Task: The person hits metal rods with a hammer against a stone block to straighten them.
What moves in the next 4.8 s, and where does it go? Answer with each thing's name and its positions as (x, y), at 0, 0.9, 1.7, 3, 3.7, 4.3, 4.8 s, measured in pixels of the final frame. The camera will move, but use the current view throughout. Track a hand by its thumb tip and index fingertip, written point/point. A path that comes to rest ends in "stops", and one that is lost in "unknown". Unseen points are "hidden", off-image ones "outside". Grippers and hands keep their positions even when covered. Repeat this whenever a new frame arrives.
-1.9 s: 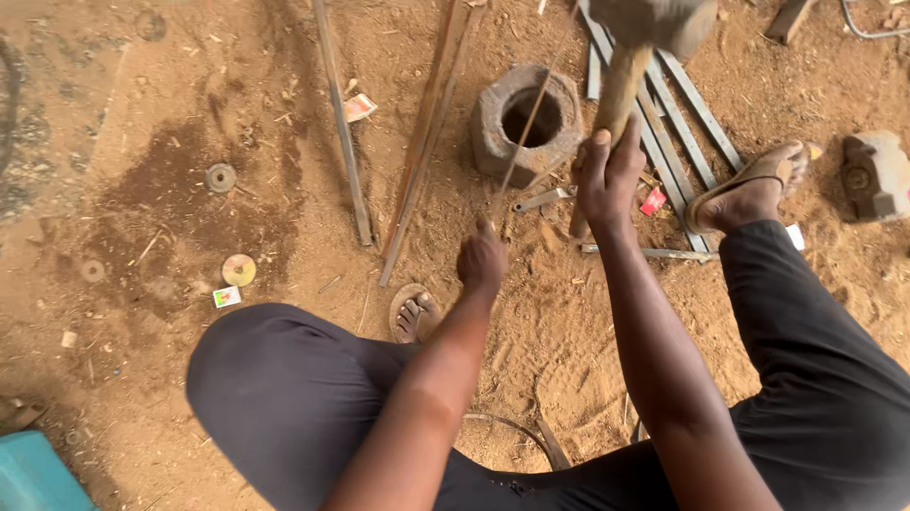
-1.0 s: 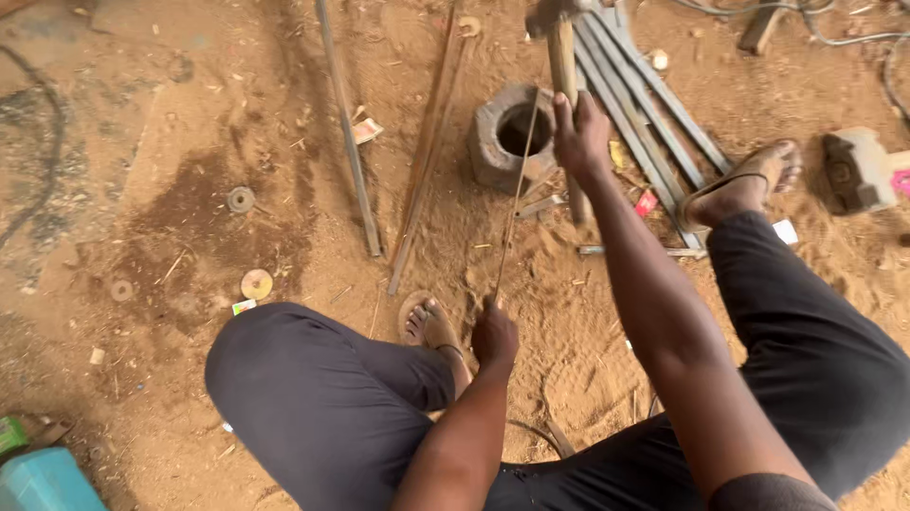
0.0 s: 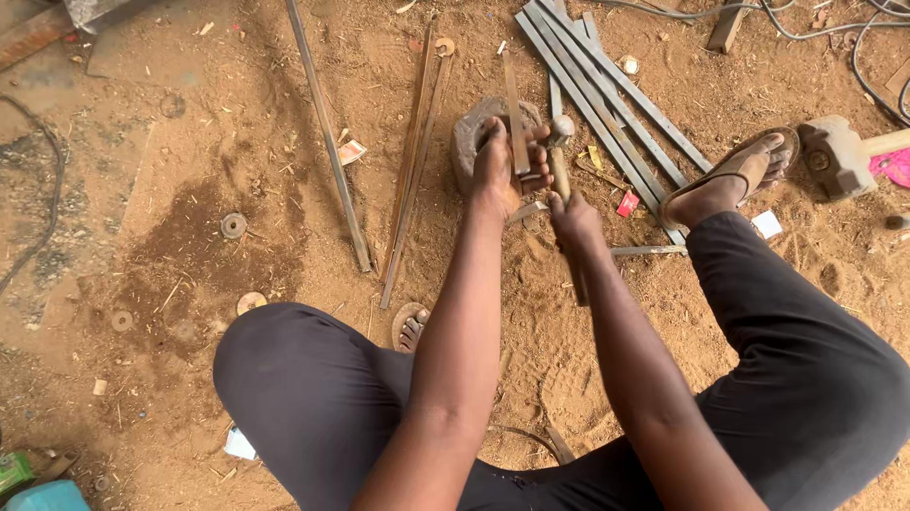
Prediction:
wooden-handled hammer: (563, 192) (554, 194) (526, 157) (543, 178) (549, 189) (550, 187) (517, 198)
rusty flat metal rod: (515, 114) (507, 138) (491, 161) (493, 142) (498, 101) (500, 144) (497, 201)
left hand: (495, 118)/(545, 131) (511, 173)/(522, 186) (465, 249)/(461, 241) (500, 205)/(508, 211) (488, 107)/(518, 116) (501, 214)/(516, 230) (495, 282)/(503, 306)
right hand: (554, 199)/(566, 201) (546, 204)/(557, 213) (523, 158)/(536, 163) (534, 183)/(544, 194) (538, 189)/(550, 194) (543, 190)/(547, 204) (516, 209)/(527, 209)

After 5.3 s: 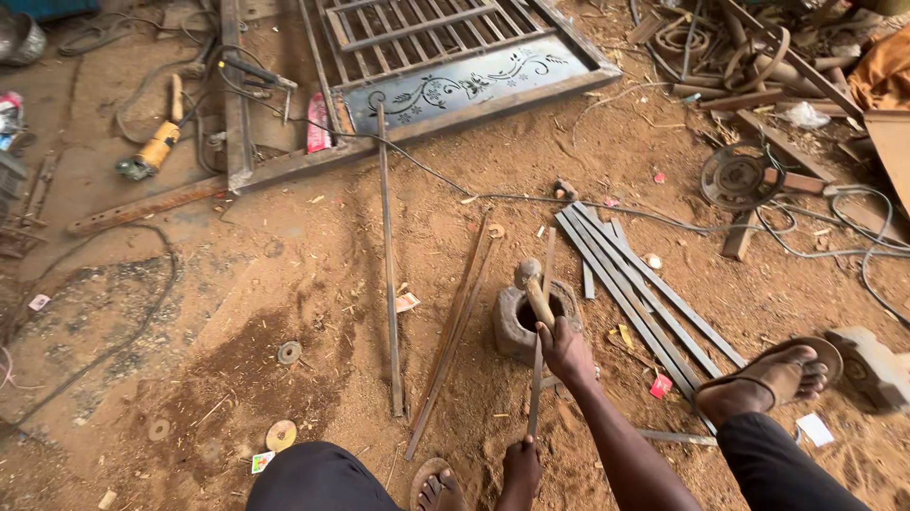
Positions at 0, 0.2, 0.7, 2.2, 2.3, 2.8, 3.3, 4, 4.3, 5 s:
wooden-handled hammer: (545, 315) (546, 291) (583, 313) (587, 321) (588, 321) (586, 316) (582, 319) (583, 276) (573, 279) (571, 267)
rusty flat metal rod: (540, 348) (541, 333) (551, 312) (549, 250) (549, 250) (556, 247) (550, 262) (537, 268) (544, 267) (539, 275)
left hand: (527, 429)/(541, 453) (526, 420)/(538, 444) (533, 418)/(544, 432) (539, 260)/(560, 282) (538, 257)/(560, 279) (535, 252)/(566, 277) (549, 268)/(563, 295) (530, 364)/(534, 396) (536, 364)/(541, 387) (529, 373)/(531, 403)
right hand: (539, 325)/(553, 333) (541, 302)/(554, 309) (574, 318)/(589, 330) (573, 325)/(588, 317) (579, 323)/(587, 319) (577, 322)/(588, 327) (575, 322)/(583, 335) (579, 289)/(580, 297) (569, 289)/(574, 297) (570, 280)/(571, 290)

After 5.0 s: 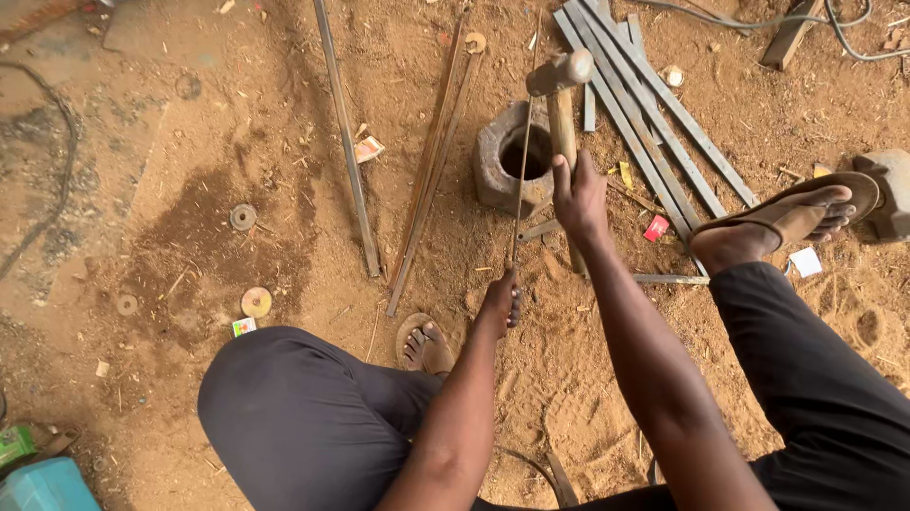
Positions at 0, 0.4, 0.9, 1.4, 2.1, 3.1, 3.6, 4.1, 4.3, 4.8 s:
wooden-handled hammer: (564, 145) (569, 167) (585, 215) (580, 220) (566, 163) (579, 212) (579, 216) stops
rusty flat metal rod: (525, 153) (522, 153) (546, 127) (552, 131) (526, 138) (555, 118) (566, 111) (541, 155) (543, 140) (531, 141)
left hand: (511, 264)/(513, 294) (514, 263)/(526, 288) (537, 147)/(573, 159) (537, 128)/(557, 160) (504, 240)/(513, 264) (539, 138)/(573, 145) (562, 112)/(565, 136) (535, 218)/(540, 224) (531, 211)/(533, 221) (511, 232)/(507, 236)
right hand: (562, 161)/(562, 172) (564, 181)/(565, 193) (574, 220)/(580, 235) (571, 224)/(578, 238) (561, 185)/(566, 191) (572, 217)/(581, 232) (572, 219)/(580, 234) (568, 219)/(577, 232) (567, 220)/(575, 230) (565, 227)/(570, 236)

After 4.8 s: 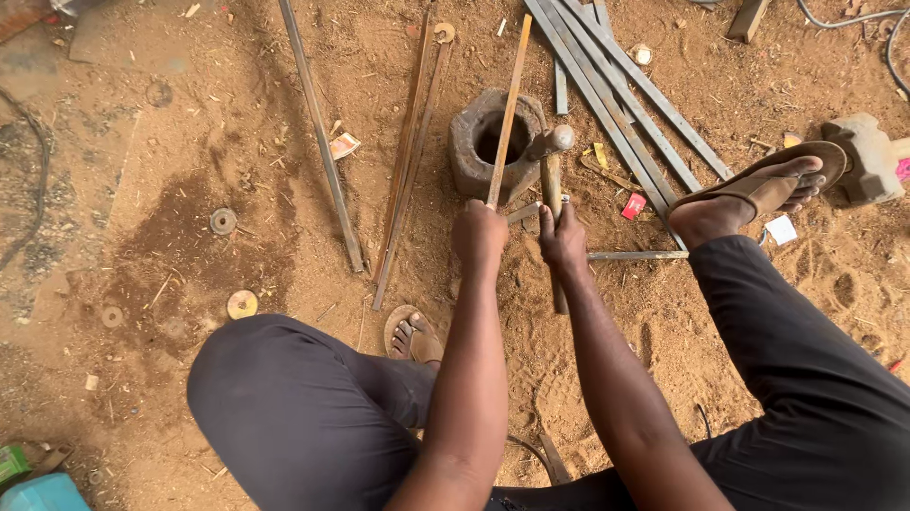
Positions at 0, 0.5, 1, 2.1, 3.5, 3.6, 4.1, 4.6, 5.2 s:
wooden-handled hammer: (553, 202) (558, 197) (543, 165) (583, 152) (547, 199) (547, 200) (554, 207) (545, 202) (515, 128)
rusty flat metal rod: (508, 125) (519, 116) (513, 130) (523, 167) (513, 119) (513, 105) (517, 95) (512, 127) (498, 222)
left hand: (492, 218)/(488, 221) (506, 230)/(503, 239) (495, 245)/(508, 266) (529, 285)/(551, 303) (508, 141)/(530, 151) (506, 124)/(533, 137) (504, 96)/(529, 117) (500, 246)/(507, 257) (500, 342)/(516, 364)
right hand: (546, 210)/(552, 218) (551, 205)/(557, 213) (538, 177)/(543, 186) (578, 156)/(577, 175) (535, 199)/(548, 214) (538, 201)/(548, 218) (545, 205)/(550, 218) (541, 209)/(545, 225) (513, 131)/(524, 142)

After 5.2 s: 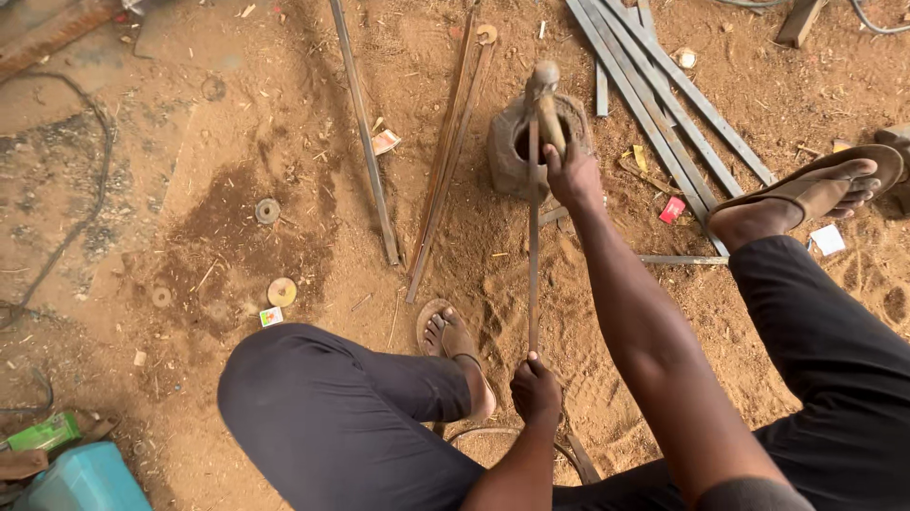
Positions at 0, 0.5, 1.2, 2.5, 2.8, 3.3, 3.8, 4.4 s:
wooden-handled hammer: (555, 142) (580, 150) (591, 202) (571, 160) (557, 130) (600, 200) (590, 199) (585, 203)
rusty flat metal rod: (533, 234) (540, 221) (545, 109) (535, 207) (533, 222) (487, 208) (294, 229) (287, 229)
rusty flat metal rod: (448, 135) (448, 135) (448, 135) (448, 135) (448, 135) (448, 135) (448, 135) (455, 112)
left hand: (531, 354)/(547, 378) (529, 339)/(515, 336) (538, 130)/(557, 140) (538, 331)/(549, 350) (531, 338)/(543, 356) (495, 284)/(513, 304) (382, 261)/(365, 259) (442, 237)/(419, 224)
right hand: (552, 144)/(563, 155) (575, 152)/(579, 173) (583, 210)/(593, 226) (566, 173)/(572, 182) (557, 147)/(564, 137) (591, 205)/(601, 212) (583, 205)/(586, 221) (578, 208)/(583, 225)

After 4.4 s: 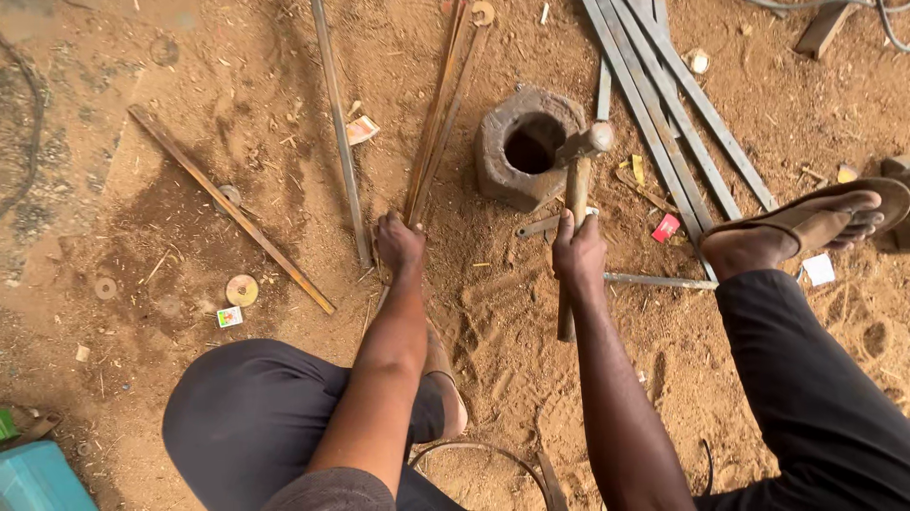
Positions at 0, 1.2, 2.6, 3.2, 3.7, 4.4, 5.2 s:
wooden-handled hammer: (576, 207) (585, 230) (581, 182) (585, 147) (608, 140) (581, 141) (588, 220)
rusty flat metal rod: (437, 111) (603, 168) (523, 216) (527, 241) (531, 247) (528, 258) (582, 166)
left hand: (417, 227)/(393, 211) (572, 146)/(601, 173) (496, 295)/(499, 309) (501, 349)/(505, 358) (501, 353)/(508, 365) (500, 354)/(507, 368) (560, 163)/(587, 179)
right hand: (568, 213)/(571, 230) (575, 230)/(582, 238) (571, 199)/(578, 203) (580, 163)/(577, 168) (601, 159)/(596, 166) (574, 145)/(576, 164) (579, 227)/(588, 231)

